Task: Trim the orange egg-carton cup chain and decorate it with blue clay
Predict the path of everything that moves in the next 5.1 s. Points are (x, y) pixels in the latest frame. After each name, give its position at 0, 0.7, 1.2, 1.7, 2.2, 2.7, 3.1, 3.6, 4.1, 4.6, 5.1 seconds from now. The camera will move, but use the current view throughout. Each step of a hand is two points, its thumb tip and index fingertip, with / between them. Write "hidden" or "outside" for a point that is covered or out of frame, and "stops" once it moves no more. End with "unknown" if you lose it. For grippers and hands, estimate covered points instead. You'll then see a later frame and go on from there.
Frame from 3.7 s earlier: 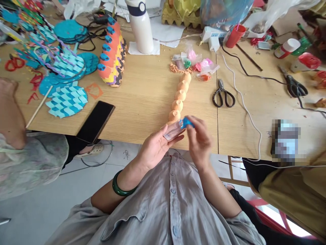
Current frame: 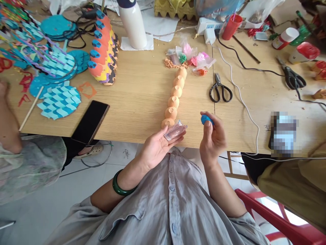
blue clay lump: (206, 120) (202, 121) (185, 127) (212, 115) (187, 123) (191, 126) (209, 124) (190, 127) (207, 119) (184, 130) (211, 122)
left hand: (168, 125)/(180, 125) (166, 126)/(177, 124) (167, 125)/(180, 126) (170, 125)/(185, 126) (172, 125)/(186, 126) (176, 126)/(189, 127) (182, 137)/(190, 127) (178, 133)/(189, 125) (174, 129)/(187, 123) (175, 130)/(188, 126) (180, 144)/(192, 128)
right hand: (195, 126)/(193, 116) (202, 125)/(197, 117) (191, 131)/(187, 121) (204, 121)/(199, 113) (194, 126)/(189, 118) (195, 127)/(191, 120) (215, 125)/(210, 118) (200, 128)/(197, 118) (205, 124)/(201, 114) (194, 132)/(191, 121) (209, 127)/(207, 117)

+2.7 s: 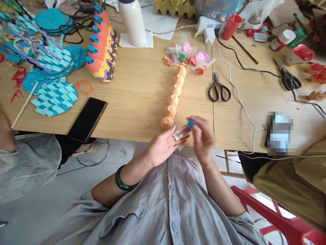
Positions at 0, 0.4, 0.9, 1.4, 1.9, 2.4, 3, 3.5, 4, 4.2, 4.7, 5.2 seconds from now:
blue clay lump: (192, 123) (209, 122) (190, 125) (208, 116) (184, 127) (211, 119) (183, 129) (185, 130) (200, 117) (200, 118) (186, 125) (214, 114)
small clear plastic bag: (181, 132) (181, 128) (179, 131) (178, 127) (177, 135) (180, 130) (178, 138) (179, 137) (177, 131) (177, 128) (173, 127) (176, 122)
left hand: (176, 123)/(189, 124) (182, 134)/(190, 125) (178, 130)/(189, 123) (174, 126)/(188, 121) (175, 127)/(189, 124) (179, 142)/(193, 125) (177, 144)/(190, 139) (176, 145)/(191, 139) (175, 141)/(187, 134) (175, 135)/(188, 130) (174, 129)/(187, 128) (172, 121)/(189, 120)
right hand: (195, 125)/(191, 117) (215, 123)/(210, 116) (200, 125)/(197, 115) (205, 122)/(202, 111) (194, 130)/(192, 118) (210, 125)/(208, 114) (186, 130)/(182, 121) (193, 124)/(188, 121) (202, 115)/(194, 117) (203, 118)/(196, 114) (198, 125)/(191, 116) (207, 120)/(204, 106)

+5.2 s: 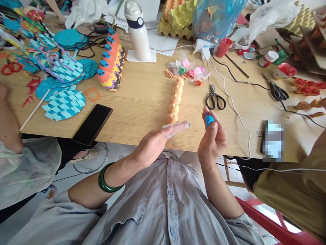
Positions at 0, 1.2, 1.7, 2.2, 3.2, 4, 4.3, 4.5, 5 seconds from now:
blue clay lump: (209, 120) (204, 123) (189, 128) (185, 125) (186, 130) (203, 120) (197, 122) (200, 122) (196, 121)
small clear plastic bag: (176, 127) (177, 131) (177, 130) (176, 132) (181, 137) (191, 125) (184, 128) (180, 127) (163, 121)
left hand: (173, 126)/(188, 125) (168, 126)/(182, 124) (168, 125)/(186, 123) (172, 126)/(185, 123) (177, 129)/(188, 127) (180, 132)/(176, 111) (183, 128)/(184, 124) (177, 125)/(177, 122) (157, 120)/(156, 115)
right hand: (203, 125)/(200, 113) (210, 123)/(203, 118) (195, 126)/(186, 128) (193, 127)/(190, 117) (194, 133)/(192, 120) (210, 119)/(200, 116) (204, 121)/(195, 118) (207, 121)/(199, 118) (201, 117)/(194, 117)

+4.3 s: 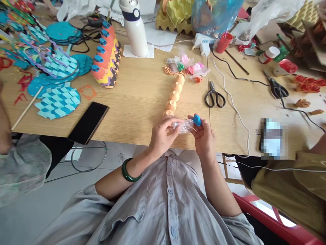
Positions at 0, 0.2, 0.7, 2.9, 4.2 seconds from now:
blue clay lump: (197, 120) (200, 120) (196, 119) (194, 123) (204, 118)
small clear plastic bag: (183, 127) (179, 125) (161, 120) (217, 14) hidden
left hand: (182, 126)/(184, 122) (176, 124)/(176, 120) (156, 118)/(155, 113) (216, 10)/(219, 7) (172, 124)/(175, 109)
right hand: (204, 119)/(195, 116) (207, 119)/(199, 116) (200, 115)/(194, 115) (201, 119)/(190, 121) (212, 116)/(201, 114)

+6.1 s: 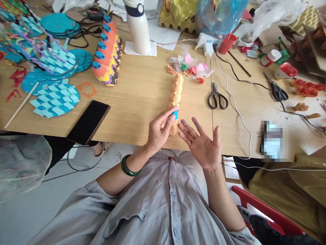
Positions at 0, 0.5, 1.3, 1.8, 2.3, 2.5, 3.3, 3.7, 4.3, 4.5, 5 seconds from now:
blue clay lump: (175, 115) (174, 113) (171, 110) (175, 114) (178, 118) (171, 111) (172, 111) (173, 111) (171, 109) (171, 108) (170, 107)
left hand: (177, 119)/(182, 107) (183, 128)/(194, 117) (176, 121)/(189, 106) (178, 124)/(192, 112) (176, 123)/(185, 105) (171, 119)/(180, 103) (177, 132)/(192, 120) (171, 117)/(188, 99) (179, 128)/(199, 116) (176, 126)/(196, 118) (169, 117)/(188, 104)
right hand: (220, 124)/(190, 116) (214, 127)/(195, 114) (220, 122)/(189, 118) (221, 122)/(192, 116) (213, 124)/(189, 117) (221, 128)/(195, 114) (202, 150)/(207, 113) (225, 126)/(189, 115) (219, 126)/(182, 122) (216, 127)/(176, 124) (214, 124)/(177, 129)

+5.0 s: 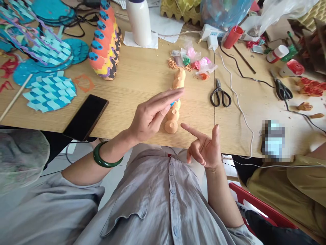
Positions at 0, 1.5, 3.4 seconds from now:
blue clay lump: (173, 103) hidden (192, 127)
left hand: (172, 114)/(193, 100) (179, 128)/(195, 108) unknown
right hand: (217, 123)/(179, 126) (230, 142)/(208, 110) (195, 128)/(185, 117)

